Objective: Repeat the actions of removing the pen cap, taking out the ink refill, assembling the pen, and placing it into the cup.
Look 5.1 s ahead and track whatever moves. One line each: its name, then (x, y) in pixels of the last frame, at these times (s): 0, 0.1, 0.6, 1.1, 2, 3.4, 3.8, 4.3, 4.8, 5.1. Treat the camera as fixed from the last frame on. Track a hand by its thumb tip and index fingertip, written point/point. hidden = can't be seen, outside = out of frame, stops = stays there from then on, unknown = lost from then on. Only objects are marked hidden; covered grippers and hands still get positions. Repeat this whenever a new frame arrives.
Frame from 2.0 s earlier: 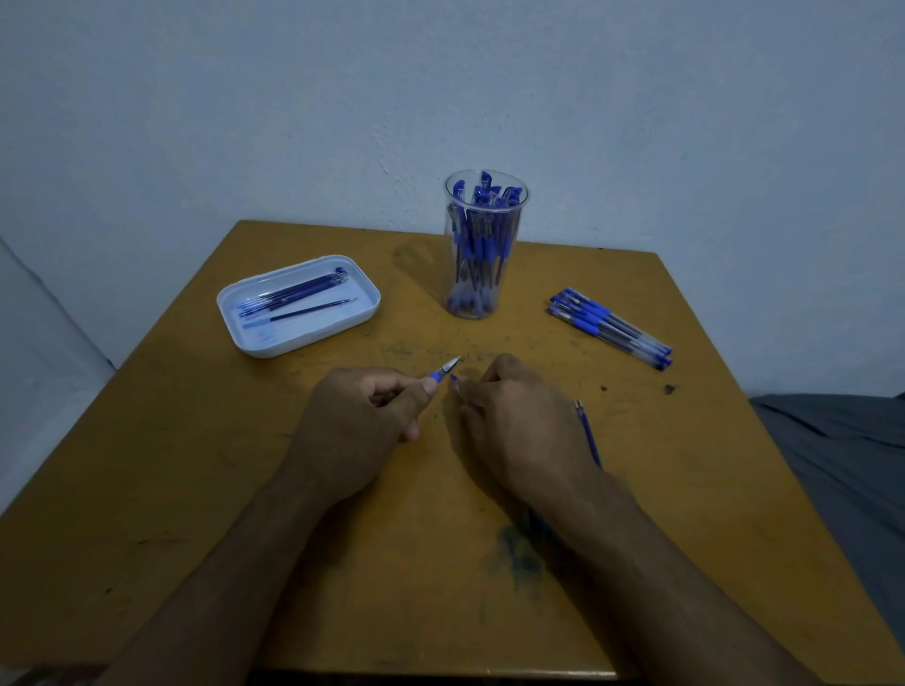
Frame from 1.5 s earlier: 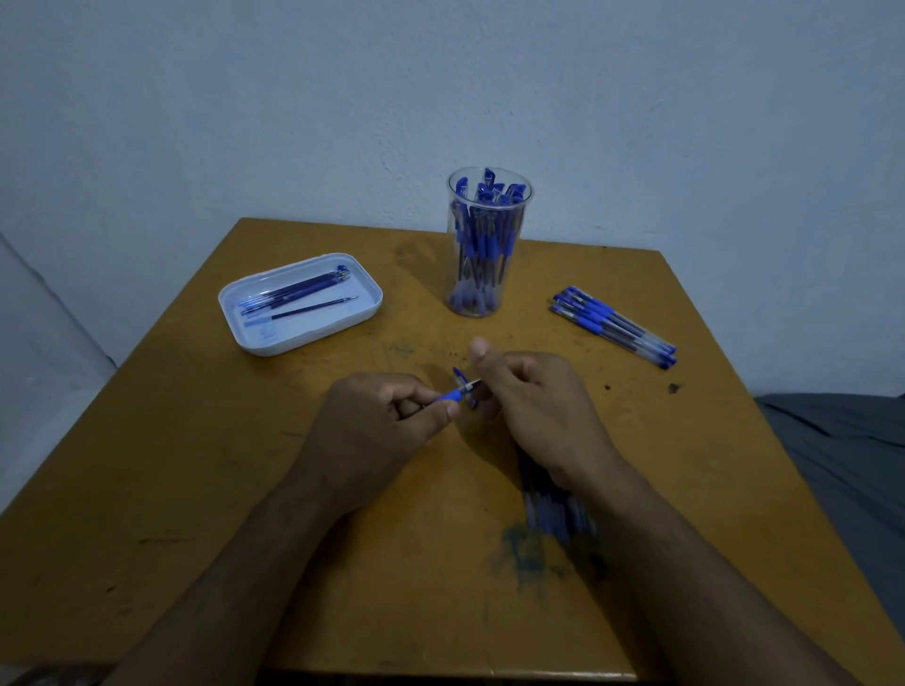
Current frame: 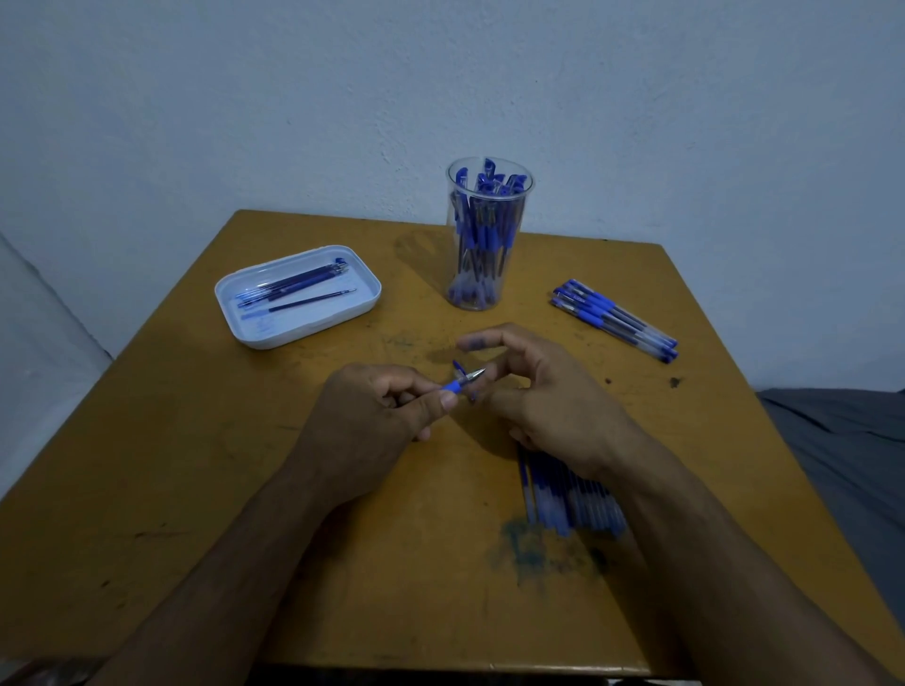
clear pen with blue grip: (451, 388) (451, 388) (449, 383) (429, 365) (442, 371) (429, 384) (430, 385) (431, 388) (432, 386) (397, 361)
metal pen tip cone: (474, 375) (474, 374) (477, 369) (468, 385) (453, 412) stops
blue ink refill: hidden hidden hidden (448, 346) (470, 346) hidden (504, 394) (509, 397) (508, 396) hidden
left hand: (451, 392)/(450, 396) (453, 392)/(452, 396) (449, 388)/(447, 394) (429, 368)/(429, 373) (442, 384)/(451, 372) (427, 392)/(433, 390) (428, 392)/(433, 391) (430, 393)/(437, 393) (432, 390)/(436, 393) (395, 366)/(399, 363)
right hand: (477, 386)/(462, 360) (470, 364)/(476, 384) (483, 357)/(480, 364) (447, 401)/(446, 399) (466, 355)/(457, 357) (474, 405)/(470, 391) (485, 436)/(490, 405) (494, 436)/(494, 403) (490, 436)/(493, 405) (474, 426)/(479, 399)

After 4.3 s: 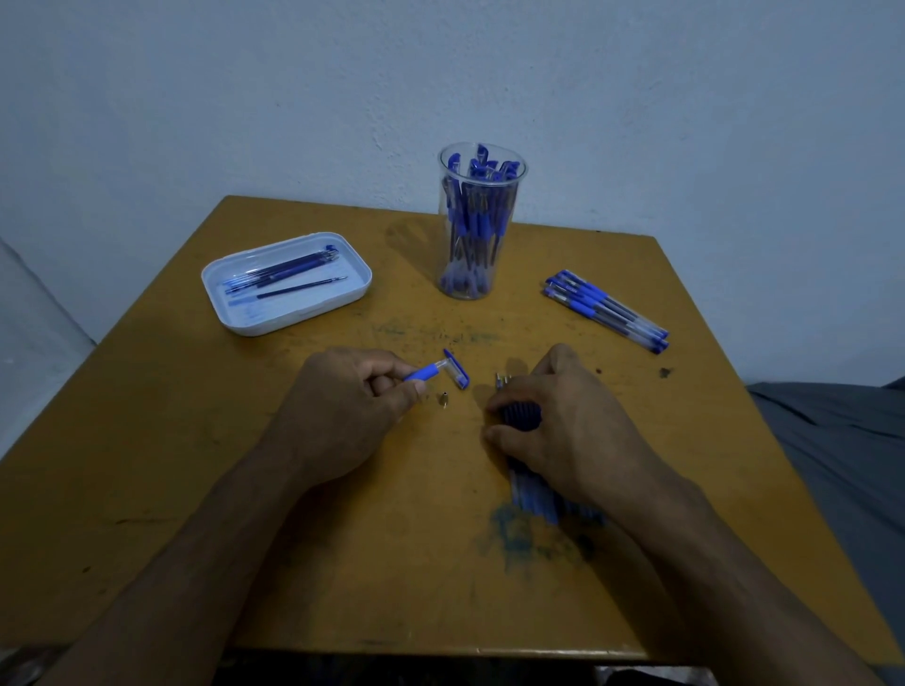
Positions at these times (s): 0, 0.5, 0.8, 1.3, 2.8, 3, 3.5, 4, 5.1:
clear pen with blue grip: (421, 375) (422, 373) (386, 347) (126, 286) (433, 331) (438, 336) (437, 339) (438, 340) (431, 347)
metal pen tip cone: (443, 400) (443, 400) (443, 400) (443, 400) (443, 400) (443, 400) (443, 400) (443, 400) (478, 315)
blue ink refill: (499, 385) (498, 384) hidden hidden (501, 437) stops
blue ink refill: (288, 290) (288, 290) (288, 290) (252, 293) (531, 273) (540, 272) (526, 270) (485, 301) (454, 331)
left hand: (420, 380)/(426, 380) (421, 378)/(425, 380) (385, 352)/(388, 350) (132, 287)/(138, 298) (430, 344)/(442, 339) (435, 347)/(446, 341) (433, 351)/(446, 336) (432, 350)/(446, 334) (428, 356)/(434, 341)
right hand: (484, 424)/(485, 392) (480, 423)/(483, 393) (464, 414)/(469, 387) (287, 279)/(280, 273) (513, 280)/(498, 300) (523, 273)/(510, 291) (508, 276)/(497, 292) (492, 279)/(479, 306) (487, 313)/(480, 310)

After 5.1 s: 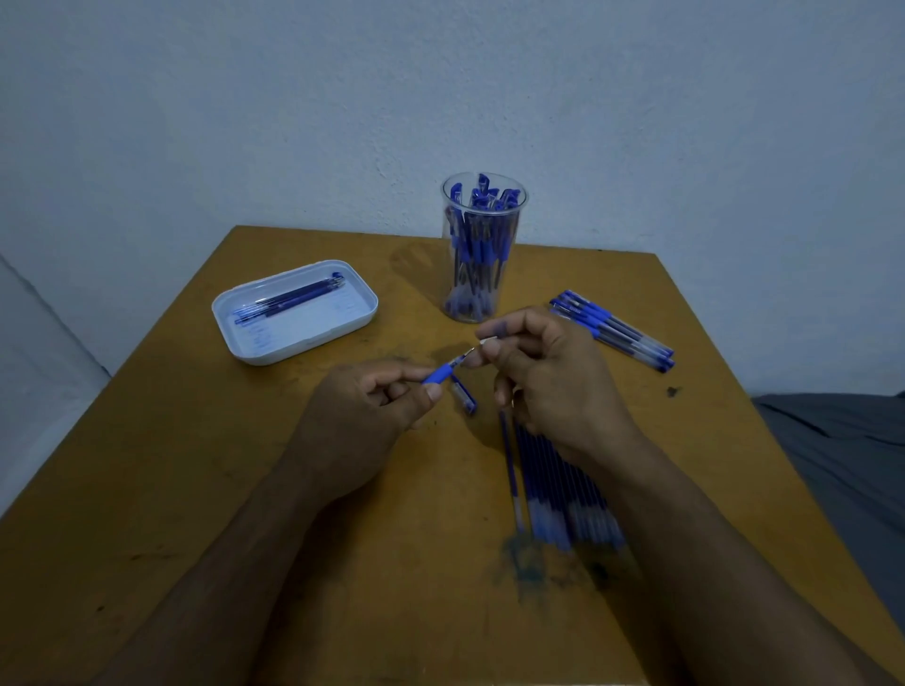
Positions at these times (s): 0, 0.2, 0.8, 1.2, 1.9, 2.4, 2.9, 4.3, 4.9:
clear pen with blue grip: (438, 375) (440, 376) (442, 380) (443, 384) (445, 383) (444, 384) (410, 356) (444, 370) (449, 368)
pen cap with blue clip: (464, 396) (464, 396) (464, 396) (464, 396) (464, 396) (464, 396) (458, 382) (485, 333) (479, 341)
metal pen tip cone: (484, 342) (479, 346) (466, 365) (463, 372) (464, 372) (447, 352) (431, 335) (471, 350) (476, 348)
left hand: (435, 384)/(441, 369) (439, 386)/(446, 371) (440, 390)/(449, 375) (438, 394)/(448, 379) (438, 394)/(447, 379) (441, 398)/(449, 374) (408, 365)/(407, 346) (436, 387)/(445, 352) (440, 386)/(447, 350)
right hand: (492, 340)/(486, 337) (486, 345)/(477, 341) (471, 354)/(466, 357) (465, 356)/(467, 376) (469, 365)/(460, 362) (468, 363)/(473, 377) (453, 381)/(469, 385) (501, 332)/(500, 314) (499, 333)/(495, 317)

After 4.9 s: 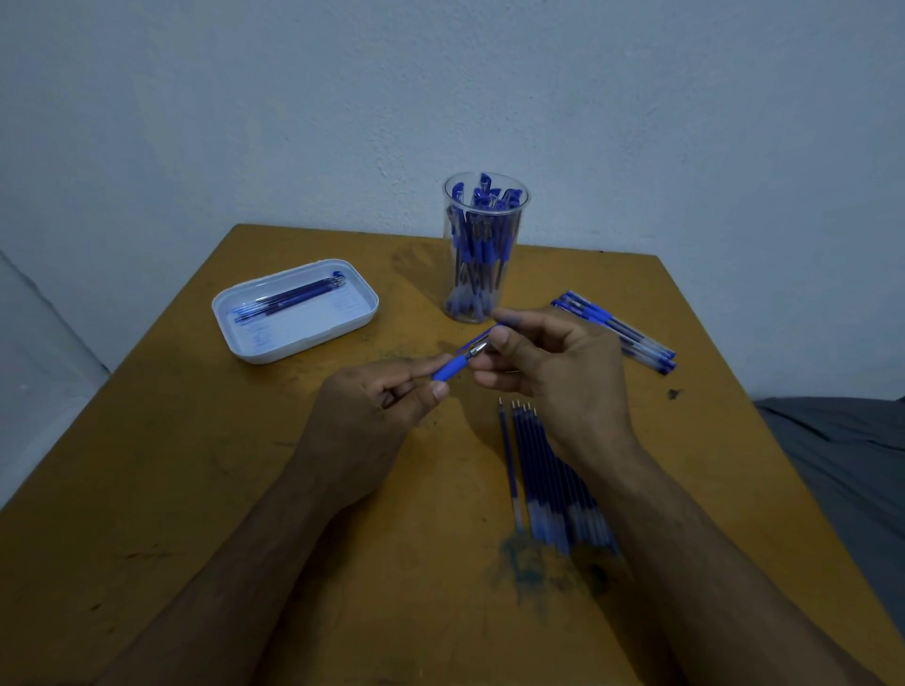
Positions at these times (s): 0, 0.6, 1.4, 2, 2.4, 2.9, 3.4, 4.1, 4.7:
clear pen with blue grip: (450, 368) (450, 370) (518, 237) (481, 168) hidden hidden hidden hidden hidden
pen cap with blue clip: (479, 341) (474, 351) (577, 187) (490, 113) hidden hidden hidden hidden hidden
clear pen with blue grip: hidden hidden hidden hidden hidden hidden hidden (493, 412) (453, 400)
pen cap with blue clip: hidden hidden hidden hidden hidden hidden hidden (522, 322) (486, 367)
left hand: (440, 386)/(448, 350) (437, 388)/(444, 359) (446, 369)/(435, 317) (443, 372)/(433, 334) (444, 369)/(434, 334) (445, 369)/(435, 335) (446, 370)/(436, 335) (455, 368)/(465, 370) (444, 402)/(460, 401)
right hand: (500, 333)/(496, 317) (492, 347)/(488, 333) (572, 189)/(592, 156) (500, 125)/(497, 103) (486, 182)/(480, 195) (580, 314)/(576, 306) (574, 322)/(576, 318) (481, 338)/(488, 344) (468, 372)/(459, 387)

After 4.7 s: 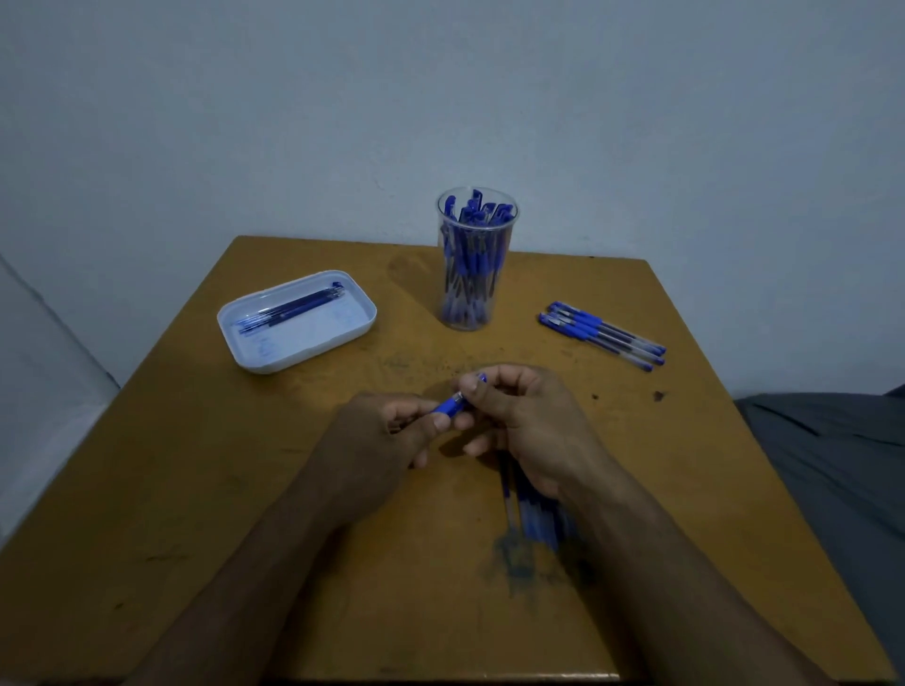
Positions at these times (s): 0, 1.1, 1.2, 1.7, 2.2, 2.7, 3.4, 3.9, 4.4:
clear pen with blue grip: (448, 407) (412, 377) (407, 376) (423, 406) (439, 415) (440, 412) (438, 410) (431, 400) (421, 391)
pen cap with blue clip: (472, 386) (484, 383) (464, 401) (453, 407) stops
metal pen tip cone: hidden (426, 358) (421, 357) (447, 392) hidden hidden (465, 396) (481, 371) hidden
left hand: (440, 410)/(454, 409) (404, 377)/(420, 381) (400, 376)/(414, 372) (426, 411)/(435, 408) (442, 422)/(448, 420) (438, 419)/(445, 420) (440, 418)/(451, 417) (431, 405)/(440, 406) (420, 397)/(424, 401)
right hand: (462, 381)/(454, 394) (478, 364)/(474, 377) (463, 390)/(463, 390) (482, 377)/(469, 380) (461, 387)/(468, 415) (466, 395)/(469, 407) (466, 394)/(463, 400) (479, 368)/(477, 373) (449, 418)/(453, 407)

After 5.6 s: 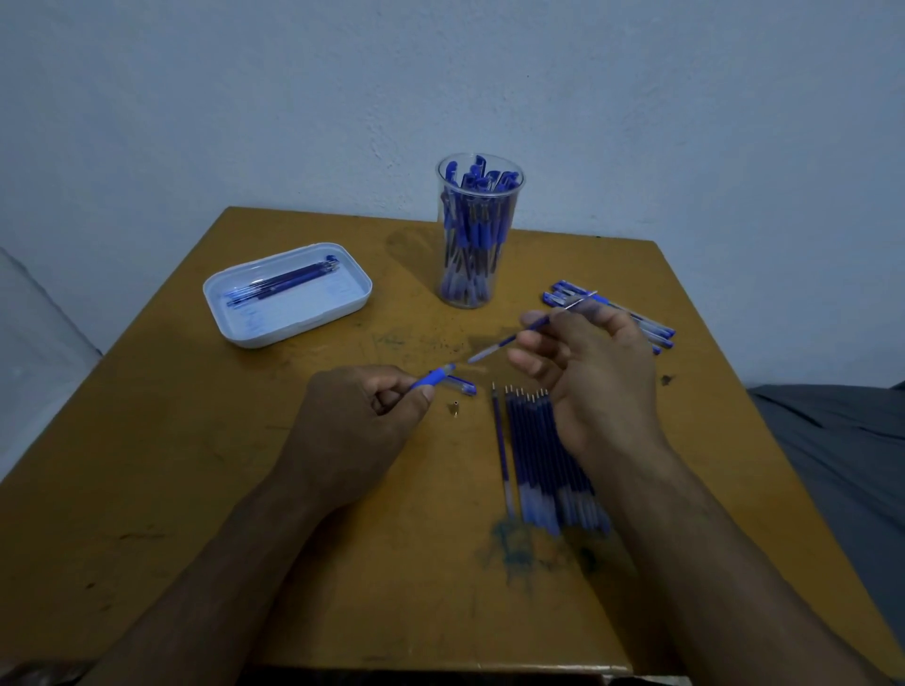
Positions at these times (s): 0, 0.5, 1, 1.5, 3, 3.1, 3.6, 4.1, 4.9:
clear pen with blue grip: (431, 379) (431, 377) (432, 380) (432, 381) (127, 291) (100, 292) (78, 288) (170, 281) (431, 347)
blue ink refill: (532, 327) (492, 448) (493, 468) hidden hidden hidden hidden hidden hidden
blue ink refill: hidden hidden hidden hidden hidden hidden hidden (258, 275) (538, 292)
left hand: (427, 384)/(431, 401) (426, 384)/(432, 394) (426, 385)/(428, 397) (428, 386)/(431, 396) (128, 297)/(150, 322) (98, 297)/(124, 316) (75, 291)/(97, 302) (171, 286)/(183, 296) (429, 354)/(435, 355)
right hand: (557, 310)/(566, 304) (482, 405)/(479, 395) (472, 413)/(470, 411) (482, 425)/(482, 412) (284, 285)/(270, 276) (281, 278)/(266, 278) (276, 284)/(272, 286) (294, 260)/(274, 253) (511, 296)/(503, 325)

